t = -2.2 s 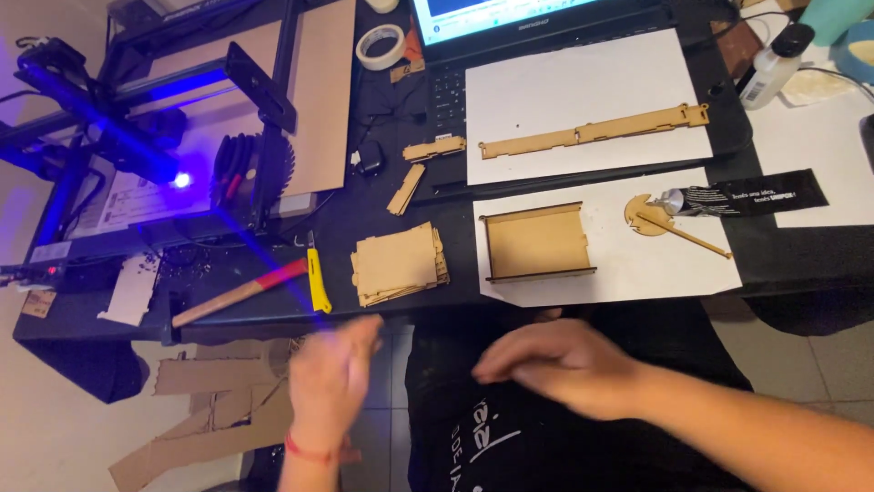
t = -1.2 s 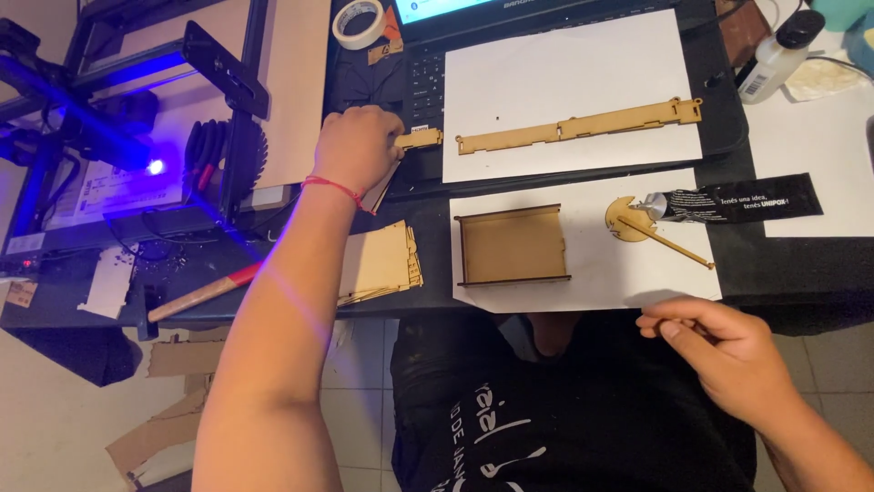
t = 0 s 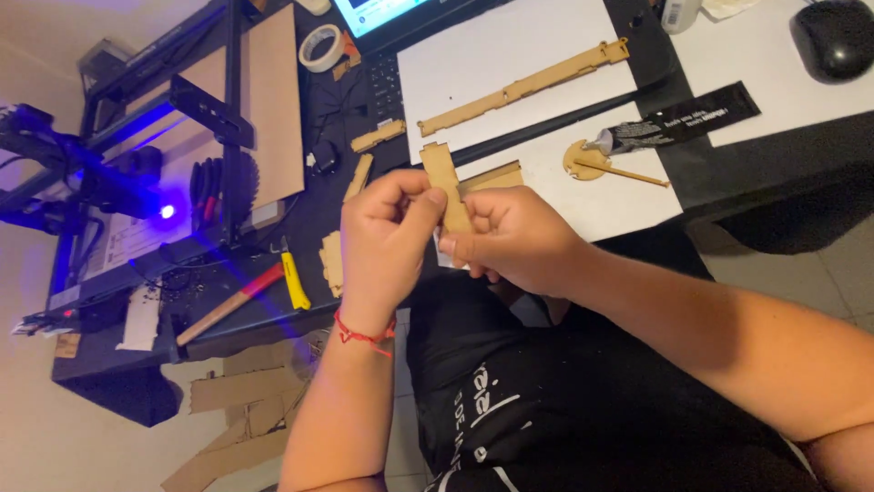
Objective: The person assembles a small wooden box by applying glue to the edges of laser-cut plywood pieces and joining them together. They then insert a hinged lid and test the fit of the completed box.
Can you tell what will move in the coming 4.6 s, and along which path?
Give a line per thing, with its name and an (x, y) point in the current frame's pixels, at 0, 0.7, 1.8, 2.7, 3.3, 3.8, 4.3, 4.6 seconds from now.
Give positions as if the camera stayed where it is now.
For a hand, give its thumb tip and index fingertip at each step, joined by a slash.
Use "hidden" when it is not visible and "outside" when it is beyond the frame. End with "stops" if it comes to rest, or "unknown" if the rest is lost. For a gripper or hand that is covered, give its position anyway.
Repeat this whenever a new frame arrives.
short tabbed plywood strip: (445, 189) (536, 146) (578, 130) (593, 131) (587, 134) (592, 139) (589, 141) (584, 131)
thin wooden applicator stick: (621, 174) (621, 174) (618, 174) (621, 181) (603, 172) (608, 177) (651, 173) (668, 168)
left hand: (432, 193)/(438, 192) (538, 183)/(539, 147) (580, 181)/(564, 158) (584, 184)/(562, 160) (586, 183)/(561, 162) (580, 186)/(561, 164) (579, 192)/(554, 166) (562, 160)/(547, 169)
right hand: (443, 250)/(458, 253) (652, 154)/(634, 131) (636, 170)/(632, 154) (635, 180)/(648, 192) (633, 189)/(634, 186) (634, 185)/(637, 185) (664, 170)/(648, 185) (680, 181)/(674, 190)

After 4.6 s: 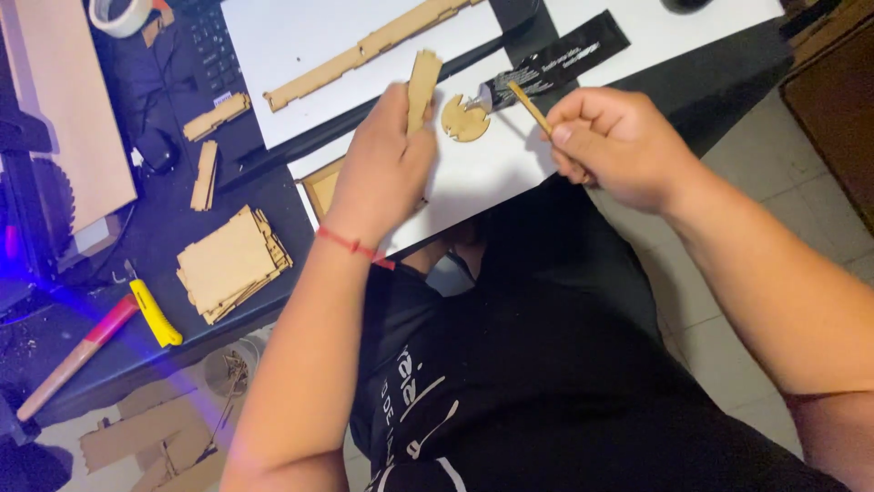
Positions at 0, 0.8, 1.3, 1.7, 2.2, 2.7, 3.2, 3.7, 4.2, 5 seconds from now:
short tabbed plywood strip: (419, 96) (415, 171) (419, 176) (423, 177) (427, 181) (422, 185) (419, 186) (388, 156) (375, 168) (411, 122)
thin wooden applicator stick: (541, 120) (465, 169) (484, 139) (494, 132) (502, 154) (509, 128) (493, 181) (514, 161) (513, 122) (512, 52)
left hand: (429, 124)/(415, 136) (422, 200)/(442, 190) (421, 206)/(444, 197) (428, 206)/(449, 202) (434, 207)/(452, 205) (426, 211)/(445, 212) (428, 217)/(444, 239) (395, 177)/(392, 148) (381, 196)/(387, 160) (418, 134)/(410, 151)
right hand: (554, 134)/(550, 143) (472, 176)/(471, 169) (492, 147)/(491, 143) (504, 141)/(505, 139) (510, 149)/(507, 147) (519, 142)/(519, 140) (506, 181)/(502, 183) (527, 163)/(527, 167) (521, 32)/(512, 75) (519, 49)/(525, 68)

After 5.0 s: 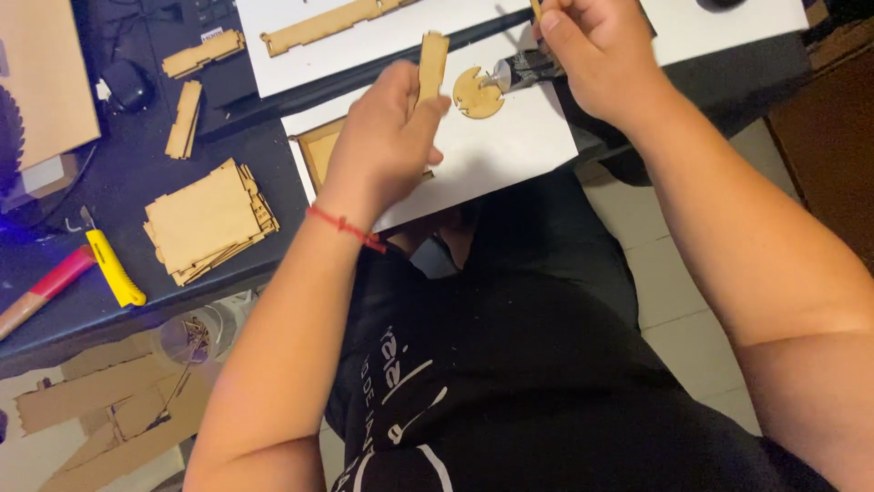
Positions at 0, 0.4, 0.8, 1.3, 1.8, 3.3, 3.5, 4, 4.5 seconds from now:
short tabbed plywood strip: (430, 82) (430, 77) (349, 152) (304, 205) (336, 219) (355, 182) (364, 181) (381, 184) (386, 180)
thin wooden applicator stick: (542, 21) (508, 126) (501, 118) (505, 107) (509, 38) (475, 192) (481, 197) (479, 170) (480, 195)
left hand: (437, 96)/(425, 115) (439, 96)/(430, 113) (358, 173)/(368, 160) (314, 219)/(310, 229) (343, 239)/(351, 252) (354, 190)/(360, 236) (361, 189)/(366, 230) (375, 191)/(373, 236) (379, 188)/(390, 226)
right hand: (551, 18)/(555, 41) (523, 134)/(525, 158) (514, 125)/(519, 148) (517, 113)/(518, 126) (530, 56)/(529, 61) (491, 183)/(475, 188) (498, 182)/(482, 192) (500, 149)/(480, 161) (492, 180)/(476, 189)

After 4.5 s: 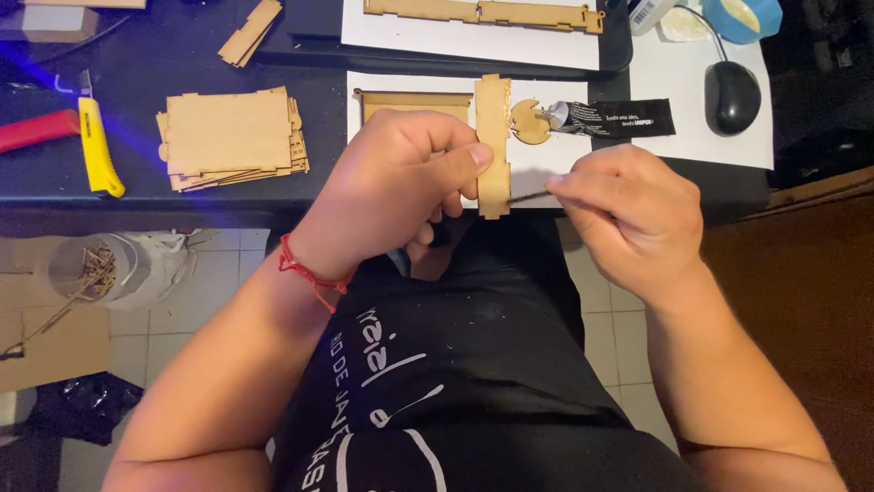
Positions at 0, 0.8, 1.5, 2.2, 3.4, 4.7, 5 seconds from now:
short tabbed plywood strip: (493, 146) (500, 155) (510, 157) (518, 130) (535, 157) (538, 175) (538, 185)
thin wooden applicator stick: (550, 193) (557, 178) (571, 201) (581, 190) (577, 173) (598, 192) (599, 196)
left hand: (483, 151)/(477, 189) (486, 153)/(474, 198) (496, 161)/(486, 199) (504, 132)/(495, 175) (522, 157)/(503, 196) (532, 173)/(511, 221) (534, 183)/(516, 231)
right hand: (563, 184)/(553, 185) (568, 172)/(564, 173) (578, 193)/(577, 195) (611, 165)/(588, 181) (582, 171)/(585, 165) (627, 185)/(610, 179) (628, 199)/(606, 188)

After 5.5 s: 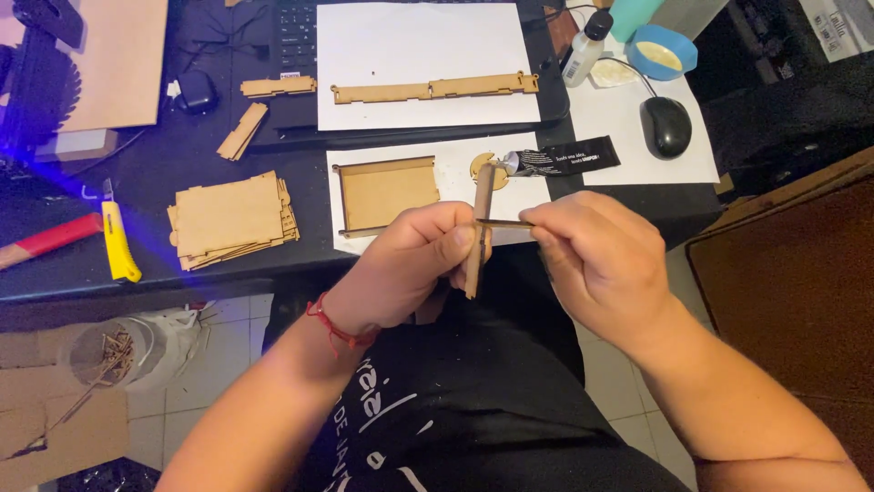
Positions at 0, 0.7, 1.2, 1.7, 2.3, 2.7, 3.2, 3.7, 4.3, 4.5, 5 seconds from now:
short tabbed plywood strip: (479, 231) (489, 240) (494, 246) (479, 234) (487, 241) (480, 241) (486, 246) (485, 237) (460, 182) (457, 182) (438, 162)
thin wooden applicator stick: (527, 224) (531, 244) (528, 242) (541, 226) (540, 240) (541, 241) (529, 262) (568, 247) (556, 260) (551, 241) (570, 170)
left hand: (473, 233)/(471, 268) (484, 243)/(480, 282) (491, 245)/(491, 279) (470, 232)/(469, 267) (480, 239)/(481, 274) (474, 238)/(474, 270) (477, 247)/(465, 281) (480, 240)/(473, 278) (453, 189)/(459, 227) (450, 191)/(458, 228) (430, 164)/(437, 185)
right hand: (540, 229)/(527, 219) (542, 248)/(525, 240) (533, 237)/(524, 231) (547, 225)/(541, 220) (542, 230)/(541, 245) (543, 229)/(543, 246) (524, 256)/(535, 264) (563, 243)/(575, 252) (556, 255)/(567, 255) (556, 245)/(560, 239) (579, 174)/(578, 175)

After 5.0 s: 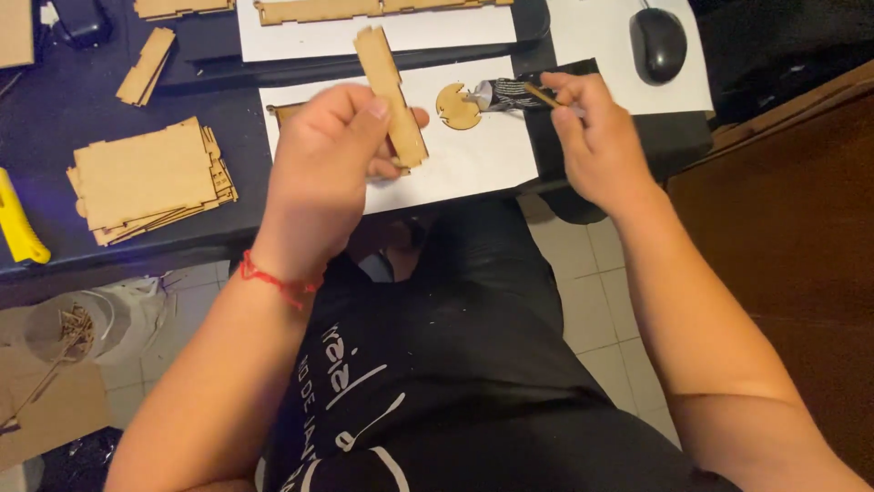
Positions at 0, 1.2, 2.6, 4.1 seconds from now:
short tabbed plywood strip: (391, 98) (309, 94) (307, 122) (314, 136)
thin wooden applicator stick: (553, 102) (507, 122) (479, 122) (511, 137)
left hand: (381, 101)/(392, 128) (304, 97)/(307, 120) (302, 128)/(305, 157) (309, 144)/(318, 161)
right hand: (564, 107)/(562, 108) (518, 131)/(519, 138) (491, 130)/(493, 148) (508, 142)/(496, 130)

